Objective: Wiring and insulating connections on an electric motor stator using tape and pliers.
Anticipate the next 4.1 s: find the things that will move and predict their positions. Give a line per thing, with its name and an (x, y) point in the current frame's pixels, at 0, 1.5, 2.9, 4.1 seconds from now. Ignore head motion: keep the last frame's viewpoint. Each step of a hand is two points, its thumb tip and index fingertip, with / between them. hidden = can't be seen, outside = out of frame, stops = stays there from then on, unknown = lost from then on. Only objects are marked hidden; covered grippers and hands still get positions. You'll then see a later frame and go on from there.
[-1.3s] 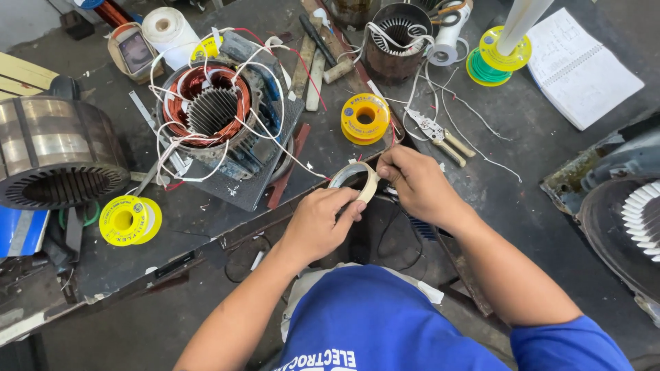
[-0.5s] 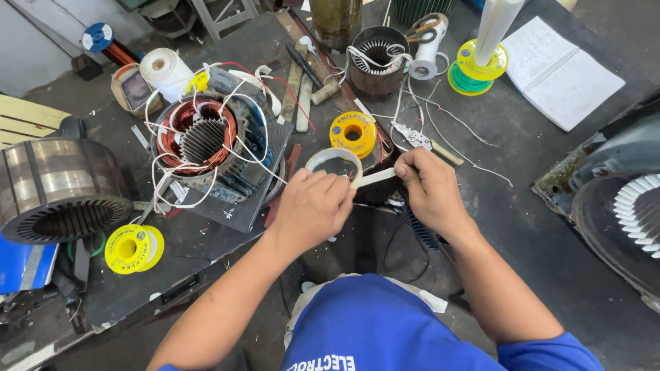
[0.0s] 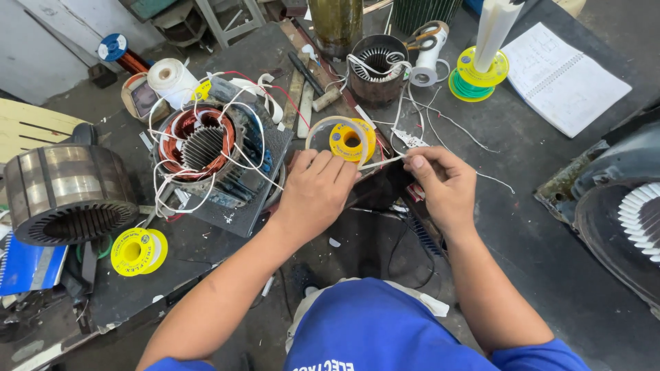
masking tape roll: (336, 142) (342, 139) (303, 136) (303, 136)
strip of masking tape: (382, 163) (420, 175) (166, 191) (175, 167)
left hand: (358, 174)/(349, 172) (360, 153)/(355, 139) (116, 189)/(119, 181) (166, 168)/(168, 164)
right hand: (414, 156)/(409, 153) (422, 180)/(423, 176) (171, 191)/(166, 187) (182, 169)/(189, 152)

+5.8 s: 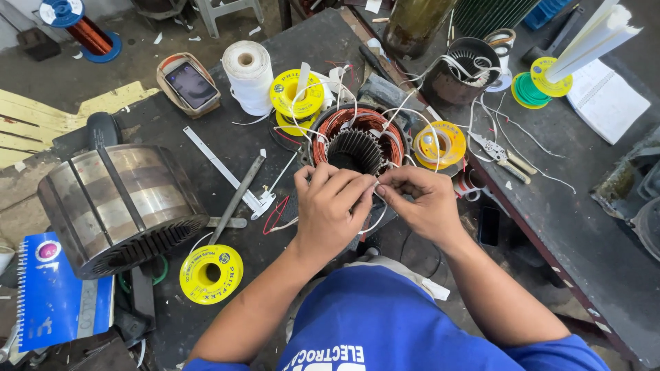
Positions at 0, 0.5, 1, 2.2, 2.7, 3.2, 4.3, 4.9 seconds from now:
strip of masking tape: (375, 182) (377, 183) (377, 181) (379, 171) (370, 169) (367, 163) (381, 191) (381, 173)
right hand: (380, 187)/(380, 180) (381, 183)/(379, 176) (377, 175)/(370, 172) (383, 177)/(380, 180) (371, 173)/(372, 174) (372, 165)/(370, 162) (389, 184)/(383, 192) (405, 178)/(392, 184)

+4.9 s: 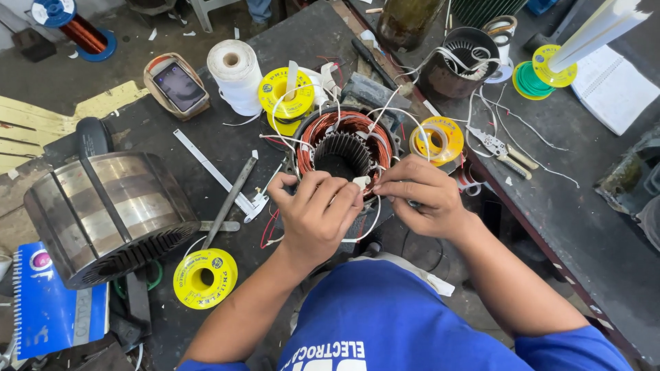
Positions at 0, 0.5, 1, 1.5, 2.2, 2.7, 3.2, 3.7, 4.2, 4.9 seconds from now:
strip of masking tape: (362, 183) (356, 176) (355, 178) (348, 182) (354, 201) (360, 211) (353, 223) (350, 197) (343, 186) (347, 196)
left hand: (349, 186)/(356, 192) (348, 182)/(353, 186) (351, 183)/(354, 188) (348, 184)/(334, 149) (350, 220)/(354, 216) (359, 201)/(366, 200) (357, 210)/(352, 217) (344, 199)/(349, 193) (339, 196)/(335, 192) (345, 199)/(340, 198)
right hand: (387, 188)/(374, 194) (368, 186)/(365, 185) (364, 183)/(361, 179) (363, 185)/(359, 185) (364, 194)/(360, 195) (358, 211)/(357, 214) (349, 216)/(350, 225) (350, 197)/(345, 194) (342, 176)/(326, 174) (364, 201)/(360, 186)

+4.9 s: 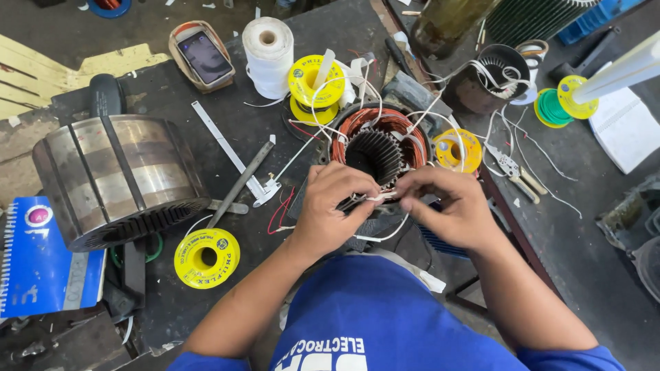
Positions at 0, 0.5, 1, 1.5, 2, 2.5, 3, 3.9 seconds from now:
strip of masking tape: (384, 196) (384, 207) (386, 211) (389, 207) (388, 203) (389, 206) (412, 230) (388, 180)
left hand: (381, 198)/(378, 197) (387, 208)/(377, 215) (386, 209)/(392, 201) (385, 207)/(391, 205) (392, 198)/(391, 198) (390, 200)/(388, 203) (383, 212)/(389, 205) (383, 202)/(382, 199)
right hand: (399, 203)/(397, 187) (389, 206)/(387, 203) (382, 213)/(386, 215) (387, 206)/(391, 211) (381, 202)/(382, 203) (385, 203)/(382, 216) (405, 235)/(409, 226) (385, 201)/(388, 174)

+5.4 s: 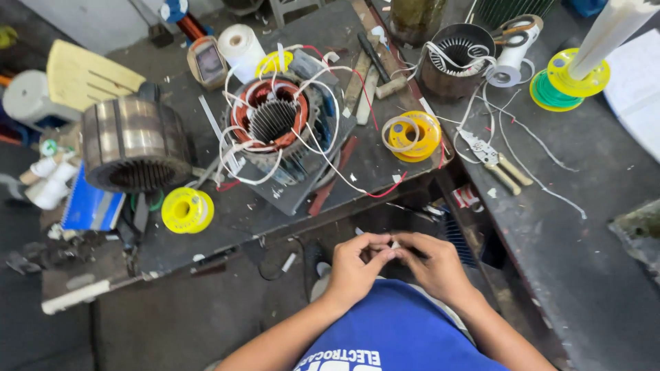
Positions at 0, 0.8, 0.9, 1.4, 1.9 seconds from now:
masking tape roll: (404, 134) (404, 134) (404, 134) (404, 134) (391, 129)
left hand: (394, 252)/(390, 239) (318, 253)/(324, 251) (308, 248)/(315, 247) (288, 232)/(296, 230) (249, 231)/(247, 222)
right hand: (396, 251)/(392, 239) (381, 170)/(378, 172) (375, 172)/(388, 155) (383, 169)/(388, 168) (376, 147)/(371, 142)

